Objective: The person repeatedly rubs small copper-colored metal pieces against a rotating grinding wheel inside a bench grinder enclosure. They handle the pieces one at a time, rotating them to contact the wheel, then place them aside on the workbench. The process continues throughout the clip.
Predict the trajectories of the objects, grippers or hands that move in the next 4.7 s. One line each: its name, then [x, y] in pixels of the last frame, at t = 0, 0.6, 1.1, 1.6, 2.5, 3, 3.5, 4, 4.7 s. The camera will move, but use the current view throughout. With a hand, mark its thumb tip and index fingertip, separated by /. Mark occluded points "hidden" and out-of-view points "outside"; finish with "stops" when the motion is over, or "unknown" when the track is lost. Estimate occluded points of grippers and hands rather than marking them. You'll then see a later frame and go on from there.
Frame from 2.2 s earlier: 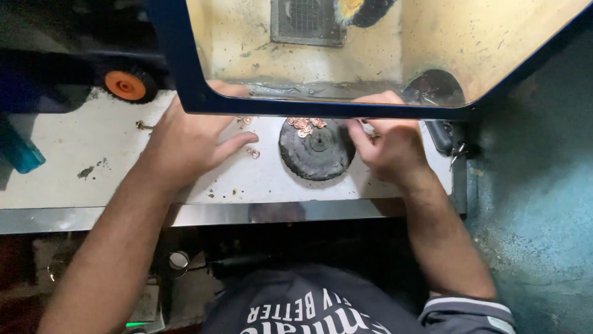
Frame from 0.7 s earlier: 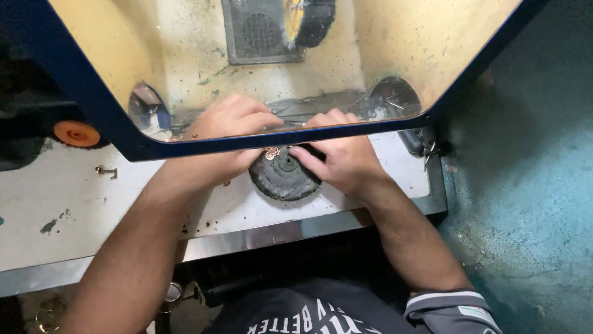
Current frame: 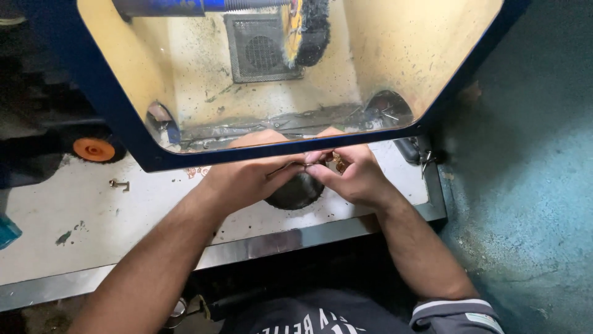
left hand: [301, 165]/[306, 156] [296, 159]/[297, 156] [302, 157]/[300, 155] [306, 164]/[313, 159] [302, 169]/[315, 157] [296, 163]/[299, 156] [299, 161]/[303, 154] [301, 162]/[299, 156] [269, 137]/[273, 124]
right hand: [306, 168]/[307, 161] [314, 161]/[314, 155] [312, 159]/[314, 160] [313, 169]/[306, 174] [314, 171]/[309, 172] [307, 158]/[302, 159] [309, 161]/[306, 160] [313, 179]/[311, 189] [343, 153]/[340, 144]

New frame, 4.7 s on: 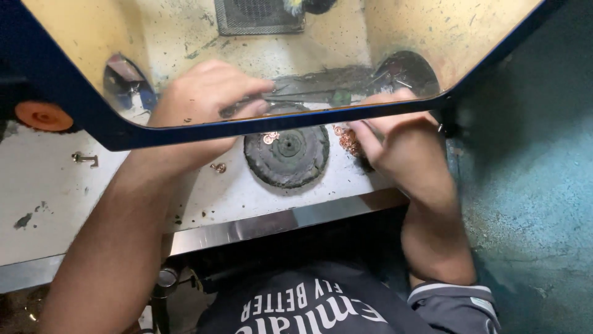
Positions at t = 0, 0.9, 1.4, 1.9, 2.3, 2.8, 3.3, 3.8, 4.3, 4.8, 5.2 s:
small copper-colored metal piece: hidden hidden hidden [290, 132] [296, 140] [357, 129] hidden hidden hidden hidden hidden
left hand: [266, 103]/[270, 87] [291, 110]/[284, 111] [283, 119]/[279, 122] [279, 114]/[277, 125] [292, 131]/[299, 133] [263, 88]/[267, 76] [250, 79]/[258, 75] [256, 85]/[260, 78] [292, 120]/[295, 122] [287, 108]/[287, 116] [287, 115]/[290, 117]
right hand: [350, 124]/[347, 113] [295, 123]/[297, 109] [291, 125]/[295, 117] [298, 129]/[308, 109] [303, 138]/[319, 117] [360, 124]/[349, 118] [273, 120]/[267, 112] [278, 114]/[280, 107] [298, 126]/[304, 125] [300, 125]/[303, 121] [302, 126]/[309, 118]

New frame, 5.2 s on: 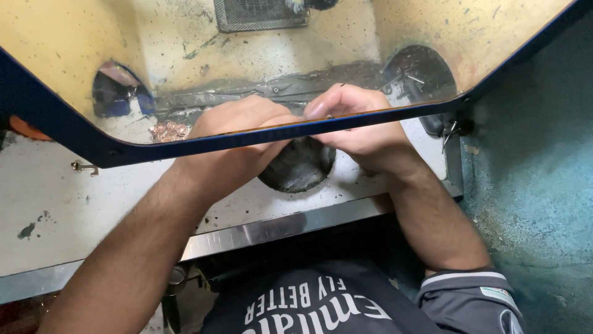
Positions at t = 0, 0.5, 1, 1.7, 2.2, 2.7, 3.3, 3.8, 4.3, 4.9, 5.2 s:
small copper-colored metal piece: hidden hidden hidden hidden hidden [280, 119] hidden hidden [304, 137] [308, 153] [365, 134]
left hand: [291, 120]/[294, 123] [294, 133]/[290, 140] [303, 145]/[305, 139] [228, 99]/[269, 90] [221, 101]/[261, 87] [225, 99]/[263, 90] [231, 104]/[267, 94] [298, 146]/[288, 116] [290, 127]/[289, 133] [297, 153]/[310, 150] [270, 117]/[289, 94]
right hand: [307, 130]/[314, 121] [310, 138]/[305, 140] [319, 138]/[316, 138] [332, 130]/[333, 120] [279, 124]/[273, 118] [298, 128]/[292, 119] [305, 122]/[296, 121] [302, 125]/[301, 124] [313, 134]/[312, 133] [314, 150]/[323, 143] [369, 129]/[367, 124]

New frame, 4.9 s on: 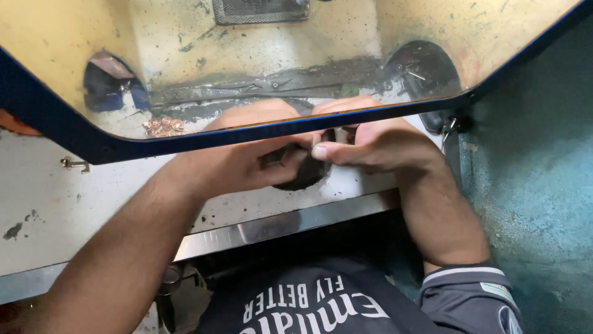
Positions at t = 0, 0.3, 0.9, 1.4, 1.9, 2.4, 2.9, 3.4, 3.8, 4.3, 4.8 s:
small copper-colored metal piece: [310, 150] [367, 131] hidden hidden hidden hidden hidden hidden hidden hidden hidden
left hand: [300, 150]/[314, 148] [272, 113]/[292, 89] [250, 86]/[272, 62] [295, 116]/[296, 116] [299, 128]/[290, 125] [288, 141]/[282, 156] [205, 116]/[205, 120] [178, 123]/[180, 146] [208, 133]/[201, 150] [252, 126]/[246, 112] [293, 137]/[291, 121]
right hand: [317, 147]/[325, 141] [371, 127]/[369, 121] [291, 119]/[287, 120] [304, 125]/[299, 116] [308, 131]/[318, 111] [331, 133]/[340, 109] [292, 119]/[284, 124] [248, 119]/[233, 125] [320, 102]/[313, 101] [297, 126]/[295, 128] [309, 130]/[304, 127]

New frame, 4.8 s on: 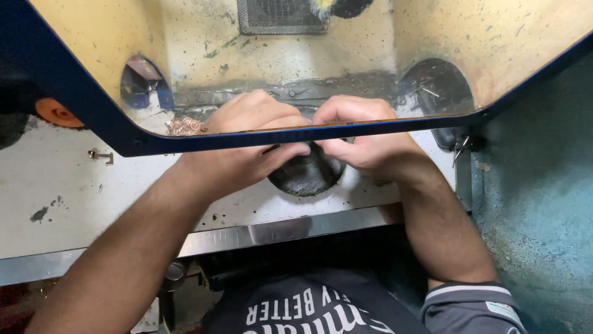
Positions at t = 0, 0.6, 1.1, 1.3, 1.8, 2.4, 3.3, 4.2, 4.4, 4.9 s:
left hand: [306, 143]/[305, 128] [306, 138]/[299, 141] [304, 135]/[287, 145] [305, 148]/[297, 154] [227, 126]/[234, 127] [203, 117]/[228, 105] [261, 114]/[267, 103] [295, 123]/[300, 129] [296, 125]/[299, 128] [283, 116]/[285, 134]
right hand: [321, 138]/[316, 135] [318, 143]/[324, 125] [316, 144]/[319, 127] [318, 150]/[322, 137] [303, 129]/[298, 136] [292, 124]/[287, 120] [305, 145]/[306, 137] [309, 149]/[315, 142] [310, 145]/[315, 136] [310, 134]/[313, 120]

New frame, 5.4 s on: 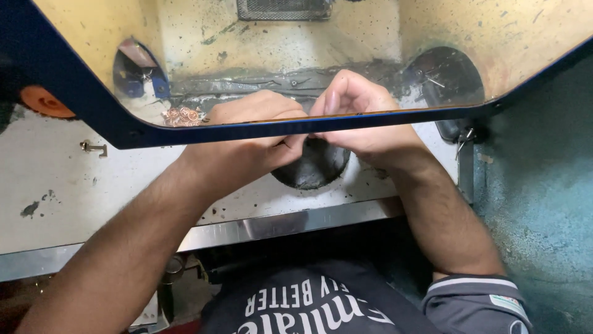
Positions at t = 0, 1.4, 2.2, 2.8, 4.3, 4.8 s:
left hand: [300, 115]/[294, 128] [280, 86]/[282, 75] [291, 109]/[295, 96] [303, 122]/[304, 115] [306, 107]/[306, 112] [303, 123]/[299, 129]
right hand: [314, 129]/[333, 114] [300, 137]/[305, 124] [319, 123]/[306, 111] [312, 127]/[315, 89] [306, 123]/[318, 117] [323, 129]/[337, 113]

